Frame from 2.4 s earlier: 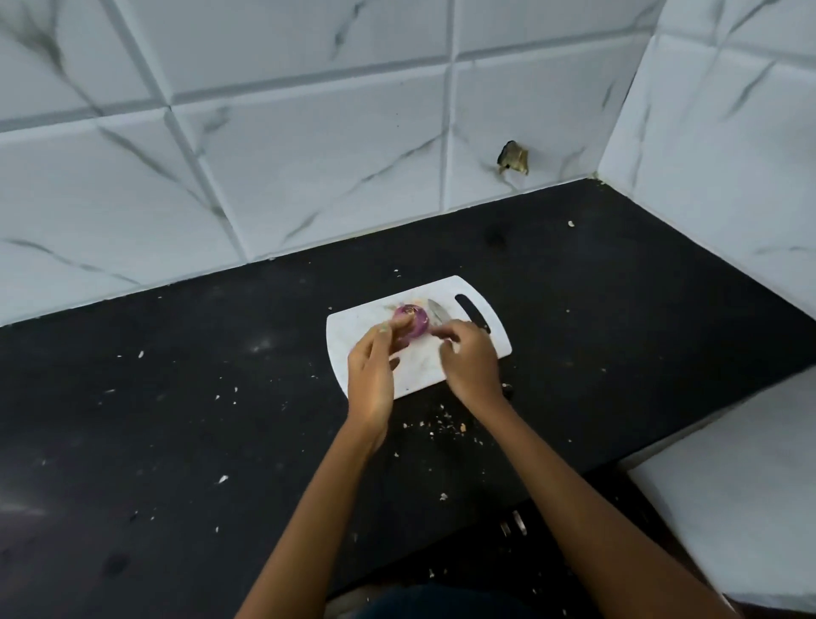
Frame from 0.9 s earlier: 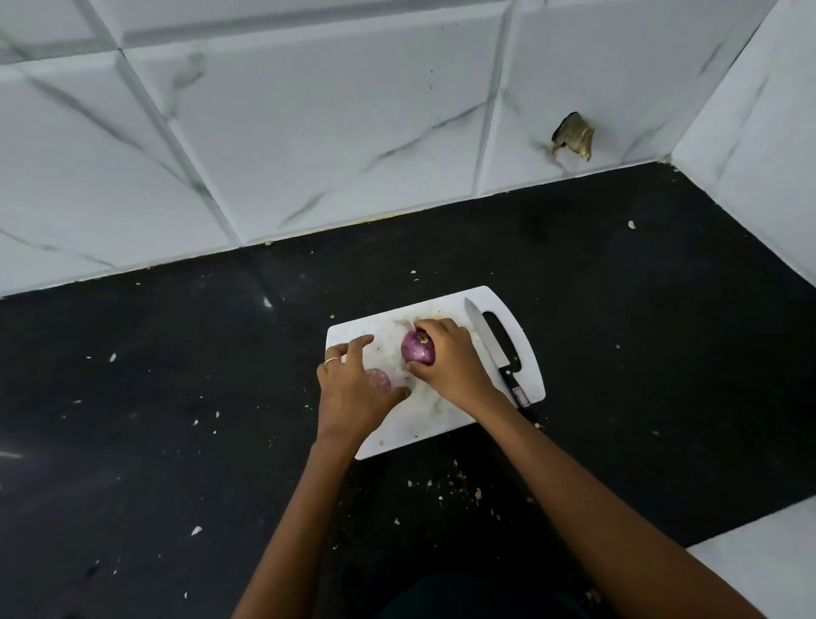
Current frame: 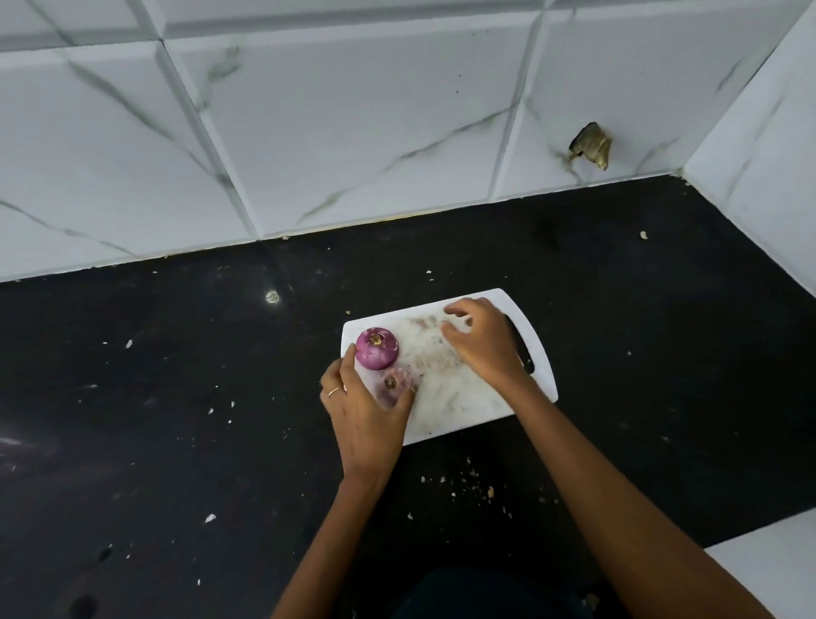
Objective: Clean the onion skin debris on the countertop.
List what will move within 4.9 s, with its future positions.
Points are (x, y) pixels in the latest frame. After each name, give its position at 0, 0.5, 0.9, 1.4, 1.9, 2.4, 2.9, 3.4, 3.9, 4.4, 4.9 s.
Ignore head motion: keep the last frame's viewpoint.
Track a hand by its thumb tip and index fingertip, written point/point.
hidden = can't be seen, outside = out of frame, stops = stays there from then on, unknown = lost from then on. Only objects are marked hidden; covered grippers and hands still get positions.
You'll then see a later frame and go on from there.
black-handled knife: (506, 360) (510, 355) (452, 359) (450, 365) (445, 361) (452, 368) (442, 372) stops
left hand: (411, 384)/(352, 345) (486, 392)/(466, 346) (458, 388)/(446, 350) (453, 394)/(440, 351) (477, 402)/(442, 352) (462, 394)/(440, 354) (469, 407)/(449, 369) (452, 442)/(427, 401) (473, 470)/(441, 418) (455, 493)/(417, 435) (427, 446)/(430, 414)
right hand: (443, 325)/(441, 314) (503, 363)/(508, 357) (457, 357)/(452, 353) (480, 343)/(467, 329) (443, 334)/(428, 302) (502, 369)/(479, 359) (467, 415)/(462, 370) (483, 393)/(492, 364) (522, 455)/(510, 429) (473, 493)/(461, 462) (469, 489)/(467, 451)

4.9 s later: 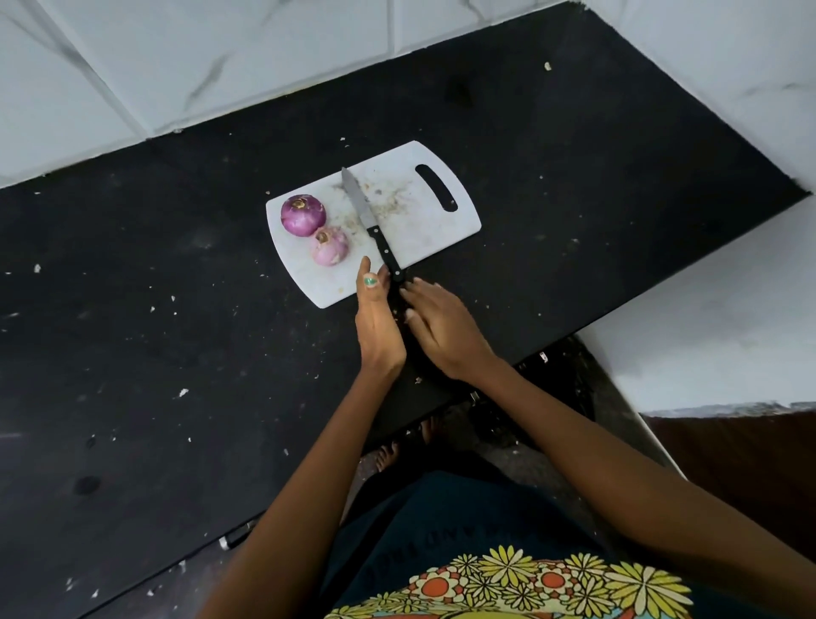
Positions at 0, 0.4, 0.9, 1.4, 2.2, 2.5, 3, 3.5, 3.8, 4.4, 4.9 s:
small onion skin crumbs: hidden hidden hidden (455, 318) (419, 306) (406, 324) (347, 318) (351, 318) (362, 318) (371, 314) (485, 294)
left hand: (366, 278)/(366, 258) (368, 280)/(368, 261) (380, 293)/(373, 269) (387, 292)/(398, 271) (383, 284)/(425, 275) (407, 284)/(434, 276) (337, 279)/(356, 262) (343, 276)/(365, 260) (355, 275)/(383, 260) (357, 277)/(402, 258) (468, 253)/(508, 229)
right hand: (411, 307)/(408, 286) (409, 318)/(400, 300) (409, 328)/(408, 324) (450, 318)/(467, 282) (423, 296)/(419, 288) (433, 272)/(426, 266) (383, 322)/(421, 278) (472, 290)/(468, 289) (434, 347)/(429, 322) (424, 267)/(419, 259) (503, 266)/(494, 228)

